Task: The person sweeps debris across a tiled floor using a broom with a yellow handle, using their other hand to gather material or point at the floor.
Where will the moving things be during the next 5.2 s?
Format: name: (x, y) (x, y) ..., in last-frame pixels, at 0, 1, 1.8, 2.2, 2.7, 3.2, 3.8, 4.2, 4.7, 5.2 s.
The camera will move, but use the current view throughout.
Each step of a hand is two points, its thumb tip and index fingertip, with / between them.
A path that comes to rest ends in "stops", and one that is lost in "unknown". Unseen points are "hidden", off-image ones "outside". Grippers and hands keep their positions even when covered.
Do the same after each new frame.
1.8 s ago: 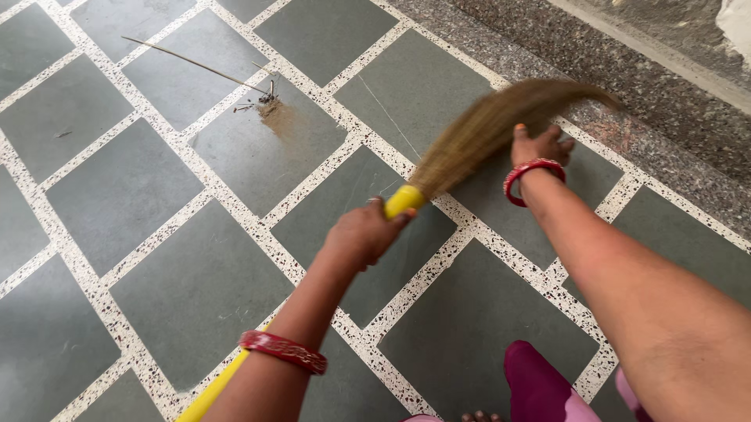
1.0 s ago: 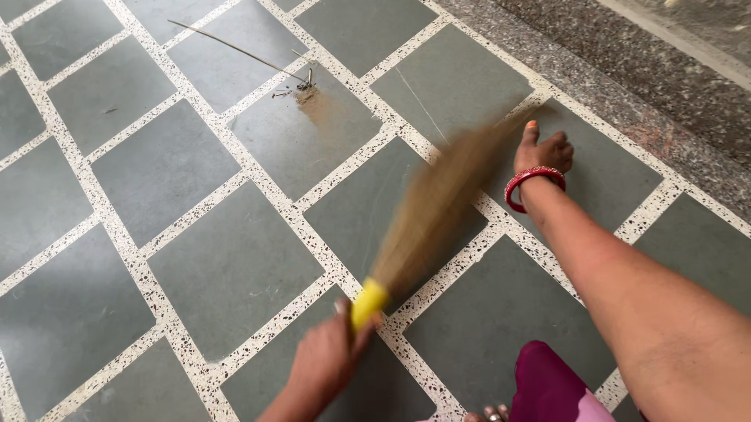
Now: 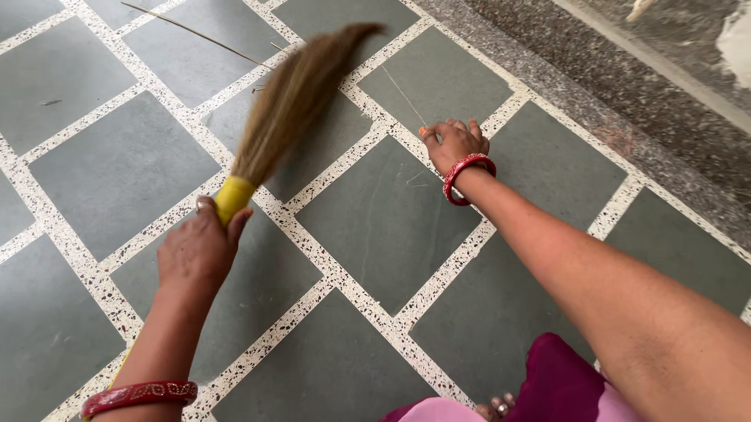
grass broom with yellow handle: (237, 191) (207, 264) outside (176, 148) (180, 332) (248, 186) (227, 297) (316, 171) (414, 207) (455, 149)
left hand: (247, 210)/(206, 206) (209, 285)/(199, 292) outside outside (39, 391)/(4, 383) (101, 351)/(69, 337) (122, 360)/(82, 329) (213, 259)/(200, 207) (305, 223)/(314, 182) (351, 172)/(367, 149)
right hand: (422, 132)/(426, 134) (318, 163)/(332, 141) outside (26, 141)/(84, 136) (170, 369)/(198, 314) (222, 207)/(274, 194) (216, 332)/(248, 285) (295, 186)/(331, 182) (404, 222)/(424, 212) (433, 157)/(462, 157)

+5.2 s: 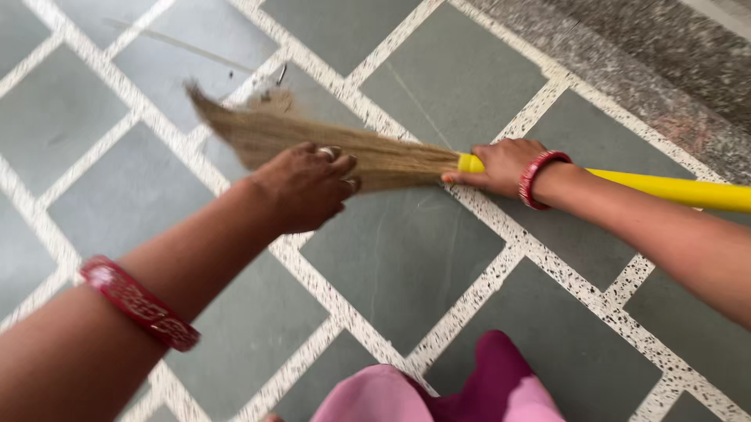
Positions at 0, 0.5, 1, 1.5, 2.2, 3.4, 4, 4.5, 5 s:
grass broom with yellow handle: (469, 164) (433, 189) (561, 261) outside outside outside outside outside outside
left hand: (348, 209)/(366, 177) (384, 189)/(381, 171) (537, 230)/(541, 217) outside outside outside outside outside outside
right hand: (443, 179)/(479, 170) (408, 205)/(445, 197) (527, 270)/(573, 281) outside outside outside outside outside outside

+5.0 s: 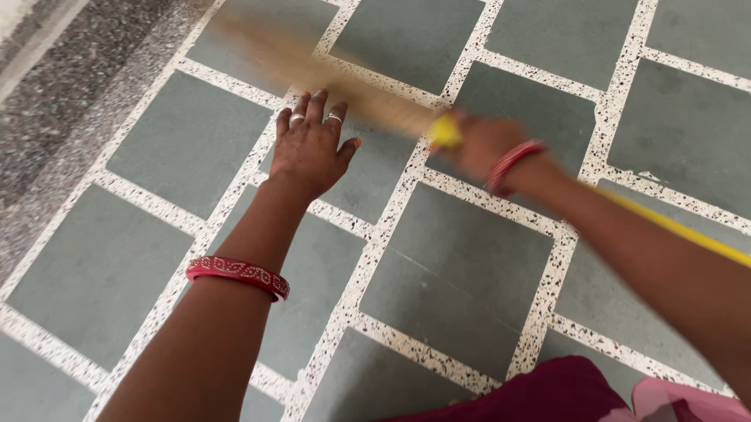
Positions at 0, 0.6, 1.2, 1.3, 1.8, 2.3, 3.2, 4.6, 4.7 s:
grass broom with yellow handle: (445, 130) (515, 41) (281, 148) (271, 175) (413, 69) (346, 116) (355, 132) (281, 192) (260, 225)
left hand: (355, 141)/(339, 101) (325, 131)/(307, 97) (212, 143)/(213, 119) (197, 144)/(202, 125) (186, 138)/(195, 112) (199, 177)/(205, 154) (220, 178)/(205, 146) (162, 309)/(119, 282) (170, 310)/(131, 282)
right hand: (432, 152)/(456, 129) (506, 72)/(528, 69) (306, 164)/(298, 147) (300, 188)/(284, 166) (397, 104)/(432, 72) (340, 142)/(364, 114) (350, 162)/(375, 129) (275, 218)/(296, 181) (260, 248)/(284, 221)

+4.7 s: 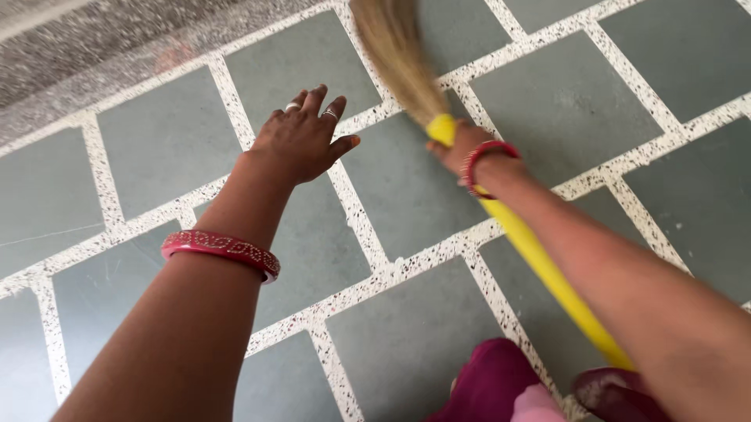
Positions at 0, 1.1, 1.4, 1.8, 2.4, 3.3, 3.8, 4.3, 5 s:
grass broom with yellow handle: (442, 129) outside outside outside (451, 363) (456, 383) (537, 386) outside (361, 375)
left hand: (355, 140)/(337, 100) (561, 253)/(551, 213) (598, 296)/(603, 255) (489, 265)/(493, 232) (400, 236)/(400, 200) (433, 262)/(436, 226) (443, 299)/(442, 266) (500, 324)/(502, 291) (379, 295)/(382, 261)
right hand: (433, 145)/(458, 141) (700, 383)/outside outside outside (444, 398)/(473, 363) (450, 418)/(474, 387) (519, 421)/(552, 387) outside (365, 411)/(386, 351)

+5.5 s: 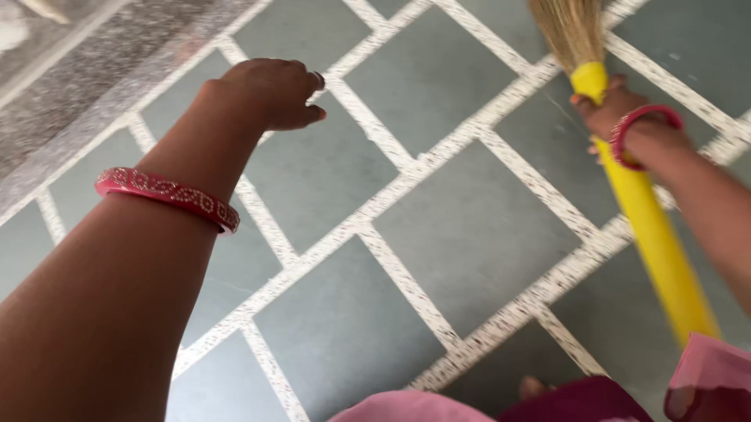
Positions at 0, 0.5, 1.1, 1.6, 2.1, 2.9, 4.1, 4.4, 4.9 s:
grass broom with yellow handle: (589, 80) (374, 72) (192, 264) (335, 144) (223, 271) (238, 184) outside (241, 419) outside
left hand: (319, 116)/(313, 87) (245, 195)/(224, 170) (125, 245)/(95, 233) (163, 230)/(136, 215) (198, 272)/(204, 267) (220, 223)/(217, 204) outside outside outside
right hand: (572, 101)/(601, 96) (375, 98)/(406, 72) (208, 286)/(213, 245) (324, 168)/(353, 139) (229, 294)/(242, 258) (242, 146)/(264, 154) (242, 278)/(272, 279) (237, 283)/(255, 246) (215, 330)/(223, 304)

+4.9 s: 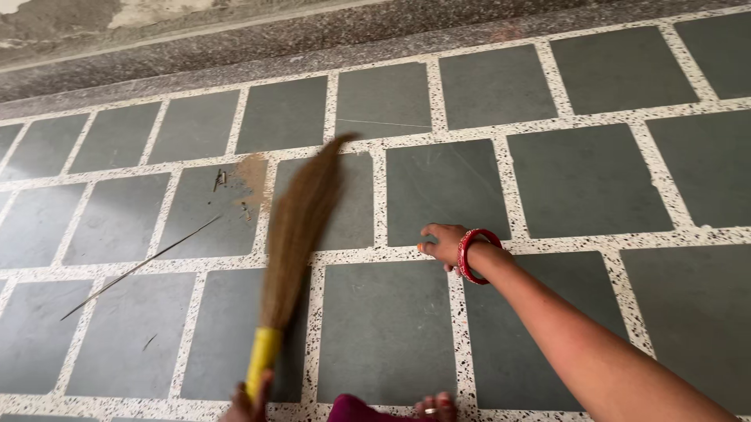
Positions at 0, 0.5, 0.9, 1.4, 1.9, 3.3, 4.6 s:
grass broom with yellow handle: (268, 341) (423, 320) (343, 311) (304, 237) (409, 284) (321, 153) (241, 319)
left hand: (292, 341)/(266, 347) (405, 364)/(381, 343) (323, 368)/(336, 348) (303, 273)/(301, 299) (390, 316)/(371, 310) (322, 169)/(313, 190) (233, 357)/(209, 364)
right hand: (421, 247)/(427, 233) (532, 200)/(561, 186) (463, 214)/(478, 187) (475, 212)/(488, 185) (452, 184)/(483, 162) (418, 127)/(451, 128) (356, 163)/(378, 164)

